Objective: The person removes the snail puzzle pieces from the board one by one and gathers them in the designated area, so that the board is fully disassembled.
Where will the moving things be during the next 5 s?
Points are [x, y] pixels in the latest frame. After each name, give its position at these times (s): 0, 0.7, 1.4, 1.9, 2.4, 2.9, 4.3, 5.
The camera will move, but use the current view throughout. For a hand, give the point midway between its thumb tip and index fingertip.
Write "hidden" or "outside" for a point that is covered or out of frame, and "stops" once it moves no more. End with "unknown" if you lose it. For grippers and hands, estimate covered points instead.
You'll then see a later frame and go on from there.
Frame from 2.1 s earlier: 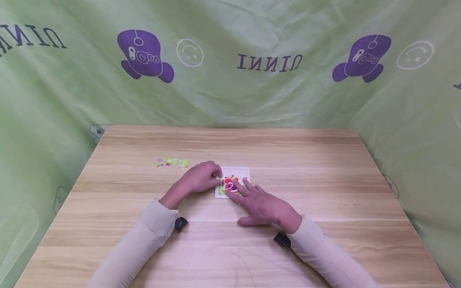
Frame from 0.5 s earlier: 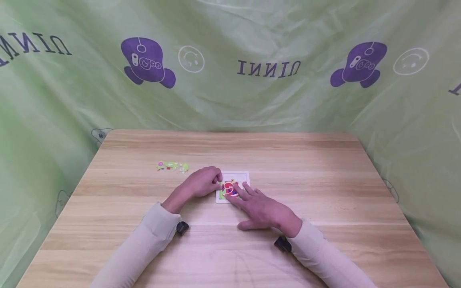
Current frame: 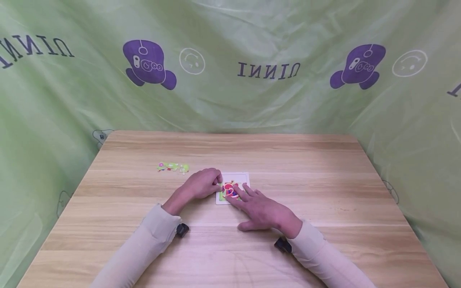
green and red edge puzzle piece: [225, 187] [225, 187] [226, 188] [225, 187] [221, 184] [213, 183] [183, 178] [164, 175]
left hand: [221, 188] [221, 188] [221, 188] [221, 187] [217, 182] [209, 181] [177, 175] [158, 171]

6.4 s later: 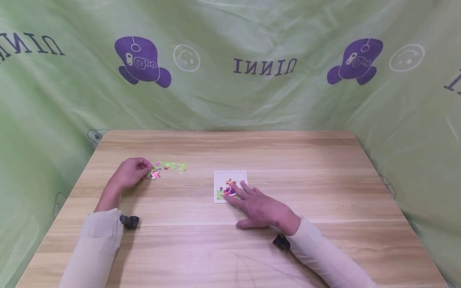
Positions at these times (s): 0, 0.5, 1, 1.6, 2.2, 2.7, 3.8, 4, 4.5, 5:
left hand: [149, 169] [149, 170] [149, 170] [158, 169] [190, 179] [204, 180] [225, 180] [227, 181] stops

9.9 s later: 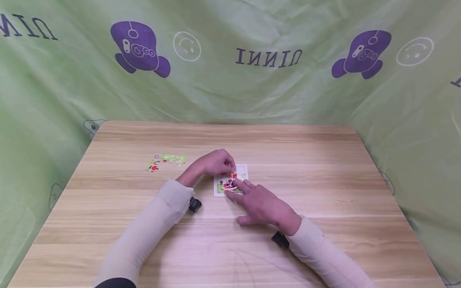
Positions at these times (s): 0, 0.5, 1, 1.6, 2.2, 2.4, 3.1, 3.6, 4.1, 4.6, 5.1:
red and purple center puzzle piece: [232, 178] [232, 177] [232, 176] [228, 172] [216, 170] [210, 170] [191, 169] [178, 168] [169, 168] [164, 169] [164, 168]
left hand: [234, 173] [233, 176] [233, 176] [230, 170] [217, 166] [211, 166] [190, 163] [178, 163] [169, 162] [163, 163] [164, 162]

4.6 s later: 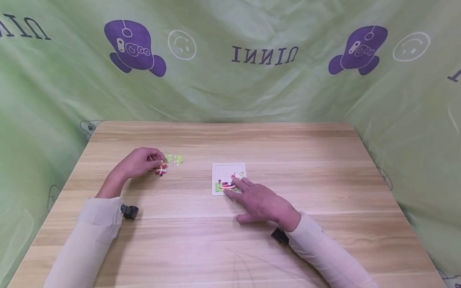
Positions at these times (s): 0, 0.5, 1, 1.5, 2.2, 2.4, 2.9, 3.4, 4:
left hand: [161, 162] [161, 161] [162, 162] [172, 163] [200, 165] [209, 165] [228, 170] [236, 177] [236, 179]

